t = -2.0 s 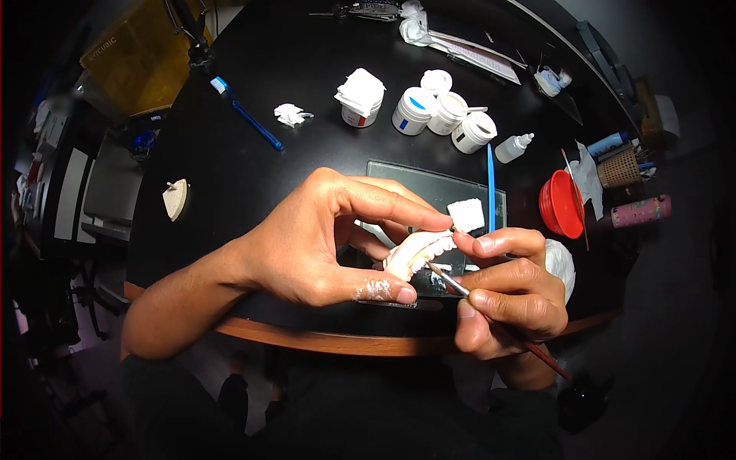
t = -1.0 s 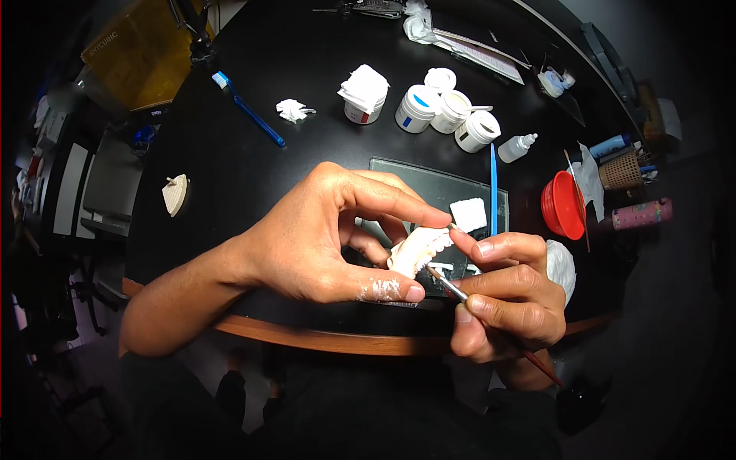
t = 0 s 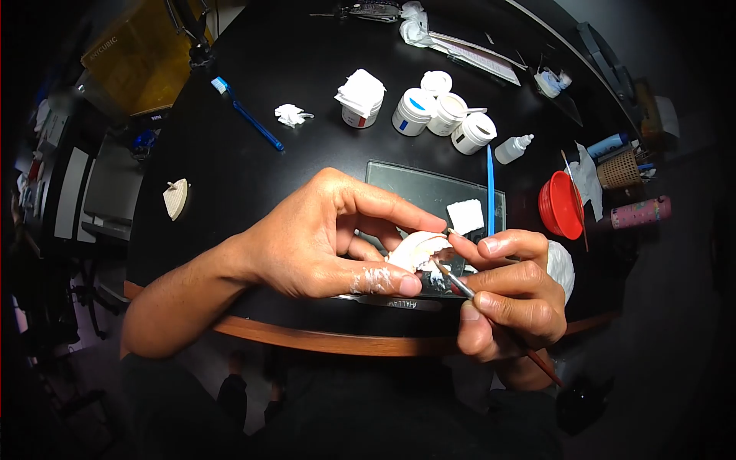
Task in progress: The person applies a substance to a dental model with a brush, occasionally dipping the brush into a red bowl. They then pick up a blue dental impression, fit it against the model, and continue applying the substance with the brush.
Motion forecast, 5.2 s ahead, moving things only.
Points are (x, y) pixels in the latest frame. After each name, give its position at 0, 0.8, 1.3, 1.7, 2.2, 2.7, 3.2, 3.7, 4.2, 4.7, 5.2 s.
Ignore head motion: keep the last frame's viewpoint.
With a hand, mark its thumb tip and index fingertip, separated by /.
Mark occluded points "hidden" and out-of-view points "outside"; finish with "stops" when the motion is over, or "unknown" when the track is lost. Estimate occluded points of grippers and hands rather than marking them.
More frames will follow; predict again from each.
thin red-handled brush: (497, 322) (511, 304) (511, 306) (508, 307) (496, 314) (491, 322) stops
left hand: (411, 288)/(438, 228) (411, 250)/(439, 214) (411, 251)/(440, 216) (410, 262)/(439, 214) (409, 276)/(438, 219) (408, 276)/(438, 223) (406, 278)/(437, 223) (406, 277)/(437, 223) (406, 277)/(436, 223) (406, 278)/(437, 221) (406, 286)/(440, 224)
right hand: (457, 299)/(473, 297) (476, 273)/(490, 271) (474, 275)/(490, 273) (467, 275)/(484, 274) (455, 284)/(470, 284) (450, 291)/(466, 291) (454, 290)/(470, 291) (449, 292)/(467, 290) (453, 289)/(469, 289) stops

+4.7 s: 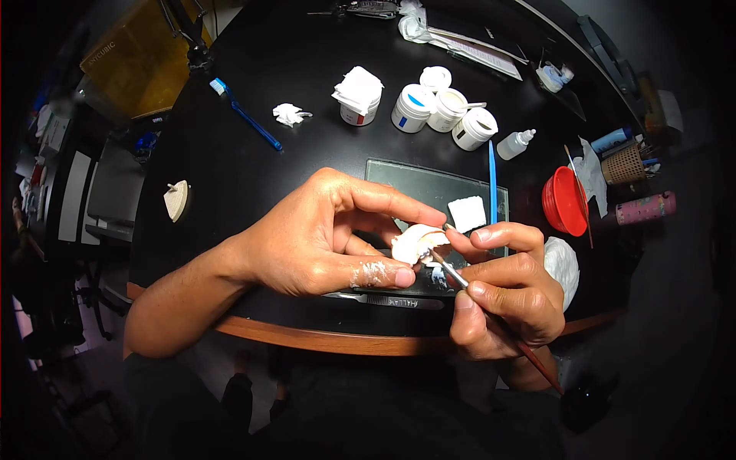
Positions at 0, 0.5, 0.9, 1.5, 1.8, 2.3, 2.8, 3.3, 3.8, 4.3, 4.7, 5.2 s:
right hand: (455, 287)/(471, 288) (455, 291)/(470, 292) (455, 290)/(471, 291) (453, 292)/(470, 294) (452, 295)/(467, 293) (451, 297)/(467, 297) (454, 293)/(470, 294) (459, 298)/(477, 296) (452, 301)/(472, 299) (448, 309)/(469, 304) (446, 311)/(468, 302) (441, 313)/(465, 305)

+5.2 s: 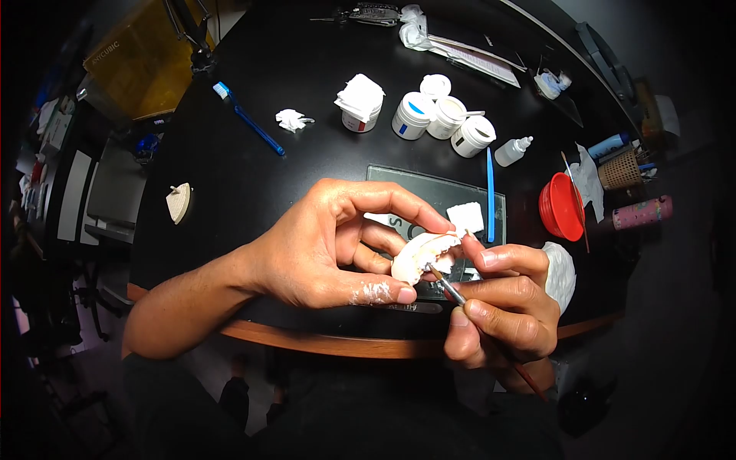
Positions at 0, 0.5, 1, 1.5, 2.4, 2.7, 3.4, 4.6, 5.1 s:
right hand: (440, 315)/(464, 307) (439, 325)/(460, 309) (441, 327)/(461, 311) (459, 302)/(473, 303) (442, 303)/(460, 301) (442, 304)/(455, 302) (455, 301)/(469, 302) (447, 304)/(463, 303) (452, 301)/(468, 302)

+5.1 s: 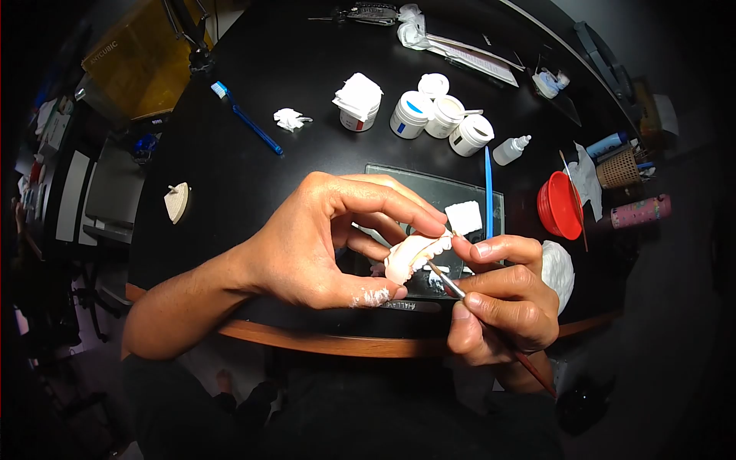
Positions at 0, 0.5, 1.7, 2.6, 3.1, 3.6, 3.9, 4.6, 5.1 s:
white dental model: (414, 254) (415, 256) (412, 228) (374, 165) (371, 148) (368, 154) (336, 107) (308, 95) (311, 112)
thin red-handled brush: (492, 328) (496, 327) (541, 290) (535, 313) (525, 292) (512, 281) (514, 274) (518, 258) (518, 258)
blue dental impression: hidden hidden hidden (320, 252) (320, 252) (320, 252) (320, 252) (337, 213) (333, 231)
left hand: (398, 295)/(438, 233) (398, 295)/(438, 236) (405, 273)/(410, 207) (401, 209)/(385, 127) (391, 204)/(381, 106) (384, 212)/(390, 103) (359, 158)/(344, 69) (343, 122)/(294, 55) (361, 145)/(296, 75)
right hand: (451, 300)/(466, 300) (456, 299)/(471, 299) (521, 256)/(543, 249) (539, 295)/(543, 284) (532, 281)/(534, 258) (528, 275)/(523, 251) (430, 281)/(427, 257) (314, 250)/(341, 175) (319, 267)/(327, 184)

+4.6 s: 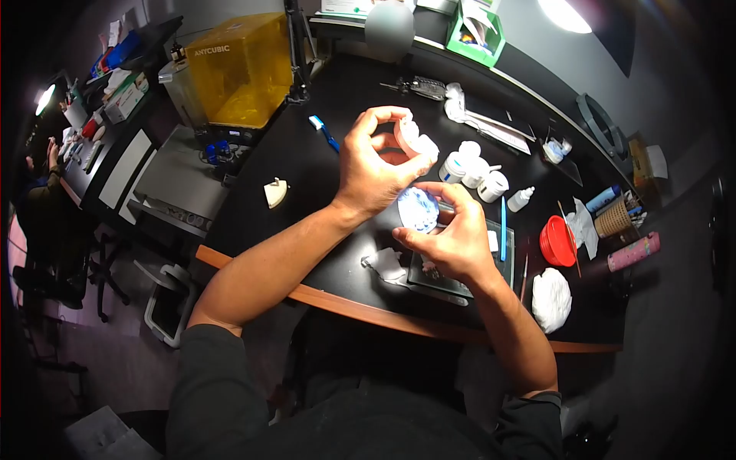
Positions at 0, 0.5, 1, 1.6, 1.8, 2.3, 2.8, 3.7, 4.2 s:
white dental model: (414, 140) (417, 149) (424, 143) (479, 157) (494, 166) (495, 187) (493, 198) (490, 184) (492, 186)
blue dental impression: (417, 210) (421, 214) (428, 212) (482, 208) (495, 210) (512, 203) (523, 200) (510, 195) (515, 194)
left hand: (430, 159)/(410, 116) (441, 171)/(413, 128) (446, 154)/(418, 121) (484, 177)/(470, 136) (495, 191)/(486, 146) (501, 213)/(490, 167) (498, 233)/(500, 175) (498, 213)/(491, 161) (493, 214)/(491, 158)
right hand: (398, 233)/(418, 192) (407, 236)/(414, 193) (422, 224)/(426, 178) (483, 224)/(478, 188) (496, 223)/(491, 191) (501, 221)/(506, 182) (520, 219)/(515, 182) (513, 214)/(511, 175) (512, 211)/(516, 173)

